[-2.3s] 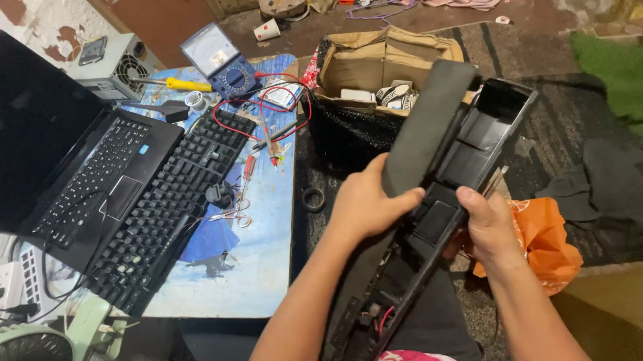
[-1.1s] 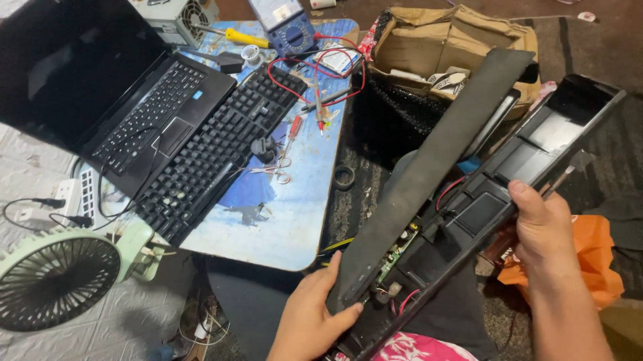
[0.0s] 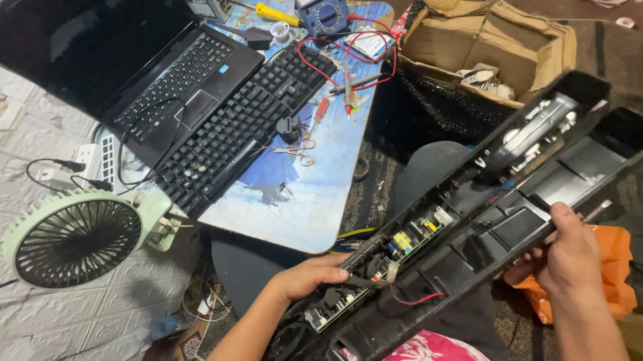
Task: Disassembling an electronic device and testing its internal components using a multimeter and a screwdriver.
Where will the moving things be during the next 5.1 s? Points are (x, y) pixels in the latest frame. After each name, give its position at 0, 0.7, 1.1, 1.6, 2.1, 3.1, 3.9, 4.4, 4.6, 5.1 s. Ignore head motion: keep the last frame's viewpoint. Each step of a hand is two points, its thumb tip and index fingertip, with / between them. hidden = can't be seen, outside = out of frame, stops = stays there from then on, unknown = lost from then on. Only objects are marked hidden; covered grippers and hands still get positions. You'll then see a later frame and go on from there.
soundbar front half with circuit board: (387, 256) (374, 270) (346, 262) (352, 258) (354, 258) (357, 255) stops
black plastic soundbar back shell: (457, 263) (447, 276) (408, 272) (415, 276) (403, 283) (412, 279) (416, 270) (415, 276) (415, 277) (422, 277)
screwdriver with amber handle: (537, 259) (536, 267) (503, 276) (544, 273) (490, 273) (425, 336) stops
left hand: (344, 273)/(360, 258) (344, 293)/(350, 271) (317, 284)/(305, 269) (328, 292)/(317, 267) (352, 293)/(353, 288) (402, 308)/(385, 304) (400, 304)/(406, 305) (401, 301)/(392, 292) (396, 305)/(415, 304) (407, 305)/(410, 306)
right hand: (559, 206)/(546, 226) (549, 213)/(542, 220) (502, 219)/(501, 239) (515, 228)/(516, 258) (485, 278)/(473, 261) (427, 303)/(423, 290) (428, 308)/(434, 289) (428, 310)/(434, 295) (429, 313)/(435, 295) (433, 319)/(437, 303)

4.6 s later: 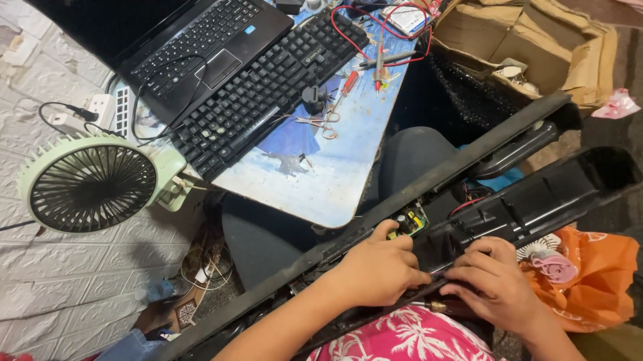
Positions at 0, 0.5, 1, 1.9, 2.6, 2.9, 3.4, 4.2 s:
black plastic soundbar back shell: (437, 251) (447, 251) (424, 260) (433, 222) stops
red and black wire with connector: (398, 272) (398, 272) (398, 272) (359, 253) (363, 244) (362, 248) (363, 245) (363, 234)
left hand: (408, 280)/(426, 282) (421, 281)/(423, 283) (391, 253)/(394, 255) (360, 257)/(357, 254) (378, 260)/(375, 253) (373, 263)/(371, 261) (379, 265)/(374, 264) (371, 258)/(371, 262)
right hand: (442, 291)/(449, 275) (445, 297)/(451, 282) (443, 275)/(448, 269) (383, 271)/(396, 271) (388, 249)/(384, 250) (384, 260)/(384, 259) (385, 264)/(401, 264) (392, 268)/(382, 237)

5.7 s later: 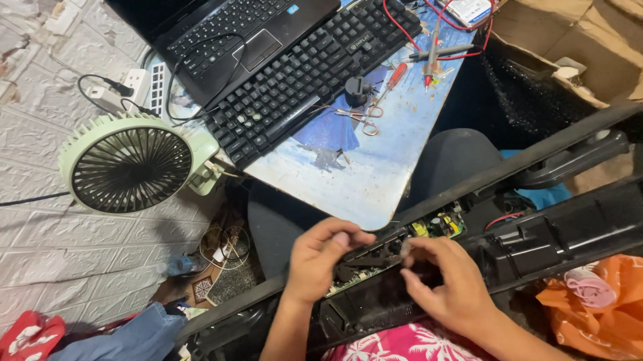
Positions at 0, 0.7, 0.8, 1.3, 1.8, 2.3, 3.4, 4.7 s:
red and black wire with connector: (407, 256) (399, 236) (397, 236) (400, 246) (396, 252) (393, 264) (391, 268) (388, 260)
left hand: (347, 235)/(359, 230) (313, 255)/(321, 244) (327, 253)/(333, 247) (399, 254)/(391, 233) (388, 260)/(389, 231) (390, 267)/(391, 263) (393, 273)/(372, 285) (352, 248)/(356, 255)
right hand: (404, 273)/(408, 247) (410, 249)/(412, 234) (408, 246)/(405, 236) (412, 259)/(408, 252) (416, 256)/(414, 253) (408, 266)/(402, 258) (392, 279)/(391, 281) (392, 267)/(392, 266)

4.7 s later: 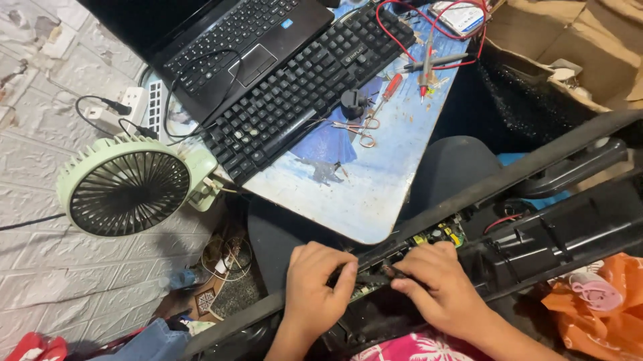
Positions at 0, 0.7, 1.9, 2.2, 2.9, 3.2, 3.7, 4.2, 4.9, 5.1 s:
red and black wire with connector: (390, 272) (408, 268) (409, 267) (421, 274) (420, 275) (418, 275) (418, 276) (417, 270) (413, 268) (411, 266)
left hand: (353, 262)/(357, 268) (398, 275)/(397, 273) (391, 276)/(375, 253) (416, 272)/(407, 264) (411, 275)/(412, 276) (411, 273)/(413, 274) (413, 271)/(412, 272) (408, 271)/(409, 270) (408, 270)/(407, 275) (408, 272)/(408, 276)
right hand: (394, 280)/(394, 277) (430, 268)/(417, 239) (419, 265)/(412, 264) (421, 263)/(417, 266) (422, 264)/(429, 272) (422, 264)/(429, 274) (418, 262)/(439, 275) (411, 284)/(420, 284) (421, 269)/(416, 271) (418, 270)/(418, 274)

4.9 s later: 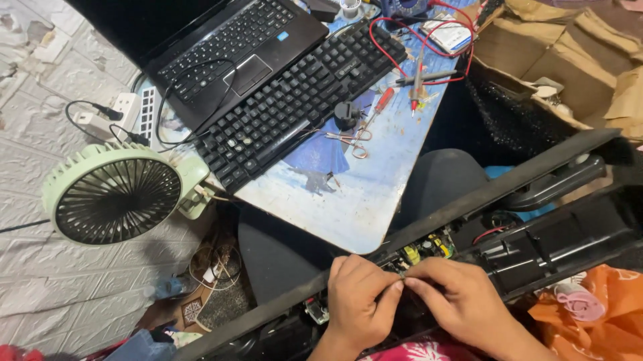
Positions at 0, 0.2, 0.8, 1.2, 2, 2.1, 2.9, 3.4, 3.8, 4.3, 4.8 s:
left hand: (399, 282)/(398, 286) (399, 283)/(399, 287) (401, 283)/(401, 284) (394, 276)/(394, 283) (396, 277)/(397, 280) (397, 277)/(399, 279) (387, 272)/(395, 266) (389, 270)/(390, 266) (403, 287)/(391, 281) (402, 287)/(397, 292) (400, 285)/(398, 294)
right hand: (412, 281)/(407, 282) (408, 281)/(408, 285) (417, 275)/(411, 268) (418, 275)/(416, 279) (417, 277)/(405, 270) (412, 279)/(403, 252) (413, 277)/(410, 279) (405, 291)/(425, 287) (410, 275)/(402, 276) (409, 280)/(407, 287) (419, 285)/(439, 284)

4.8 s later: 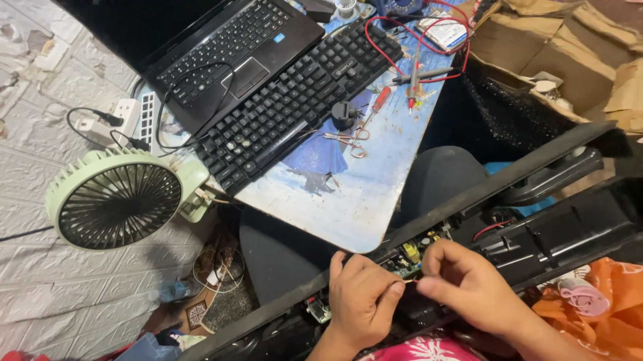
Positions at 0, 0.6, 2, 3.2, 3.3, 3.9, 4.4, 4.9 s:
red and black wire with connector: (410, 281) (408, 283) (403, 277) (364, 263) (364, 266) (380, 264) (399, 321) (417, 310)
left hand: (400, 281)/(400, 290) (401, 282)/(400, 290) (390, 272)/(395, 286) (357, 260)/(360, 255) (353, 256)/(356, 255) (365, 255)/(375, 259) (361, 253)/(371, 254) (366, 256)/(375, 255)
right hand: (420, 281)/(440, 279) (410, 275)/(421, 287) (425, 278)/(415, 279) (368, 261)/(369, 264) (371, 268)/(373, 271) (392, 252)/(388, 256) (412, 339)/(405, 329) (434, 270)/(427, 259)

